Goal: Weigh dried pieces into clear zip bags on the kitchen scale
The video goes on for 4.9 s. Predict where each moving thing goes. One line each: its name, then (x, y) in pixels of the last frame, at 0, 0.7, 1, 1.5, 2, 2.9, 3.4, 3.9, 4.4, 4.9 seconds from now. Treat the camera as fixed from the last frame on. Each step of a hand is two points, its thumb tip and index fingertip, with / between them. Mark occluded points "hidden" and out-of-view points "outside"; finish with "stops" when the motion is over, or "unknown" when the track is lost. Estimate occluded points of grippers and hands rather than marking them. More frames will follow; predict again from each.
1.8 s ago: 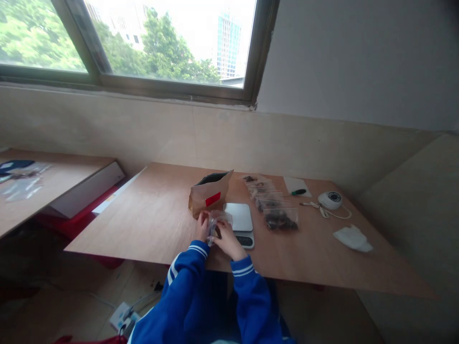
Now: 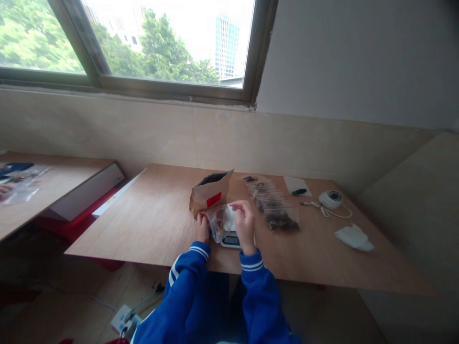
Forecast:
clear zip bag: (220, 223) (217, 224) (216, 225) (217, 230) stops
dark dried piece: hidden hidden hidden (223, 229) (226, 227) (224, 171) hidden hidden hidden hidden
right hand: (238, 208)/(229, 204) (214, 240)/(208, 229) (211, 239)/(206, 225) (220, 231)/(213, 224) (226, 229)/(219, 223) (222, 174)/(221, 166) (223, 181)/(211, 179) (237, 202)/(228, 203) (212, 240)/(208, 229) (226, 227)/(222, 227)

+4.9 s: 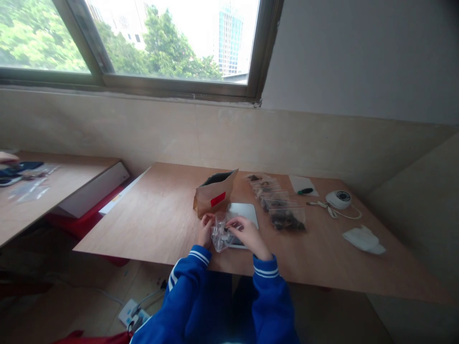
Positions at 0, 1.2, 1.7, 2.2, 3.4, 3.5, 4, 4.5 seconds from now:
clear zip bag: (223, 232) (223, 224) (219, 232) (219, 225) (176, 242) (168, 239) (173, 226) (170, 221)
zip bag filled with dried pieces: (289, 220) (289, 220) (289, 220) (289, 220) (285, 220) (284, 218) (289, 224) (304, 263)
left hand: (215, 218)/(213, 218) (209, 219)/(214, 217) (207, 215)/(206, 218) (214, 243)/(214, 243) (164, 254)/(160, 261) (157, 250)/(153, 258) (173, 234)/(172, 224) (181, 224)/(187, 223)
right hand: (230, 228)/(226, 227) (228, 241)/(237, 228) (234, 250)/(231, 241) (233, 242)/(235, 234) (285, 211)/(281, 210) (287, 212)/(283, 209) (296, 221)/(295, 222) (308, 253)/(305, 253)

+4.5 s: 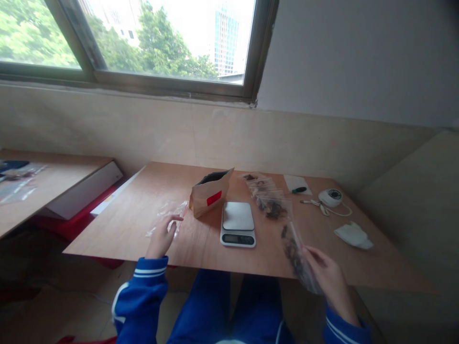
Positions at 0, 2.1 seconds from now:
zip bag filled with dried pieces: (298, 258) (222, 224)
left hand: (178, 223)/(184, 221) (212, 214)/(216, 211)
right hand: (303, 249)/(300, 249) (230, 217)/(229, 211)

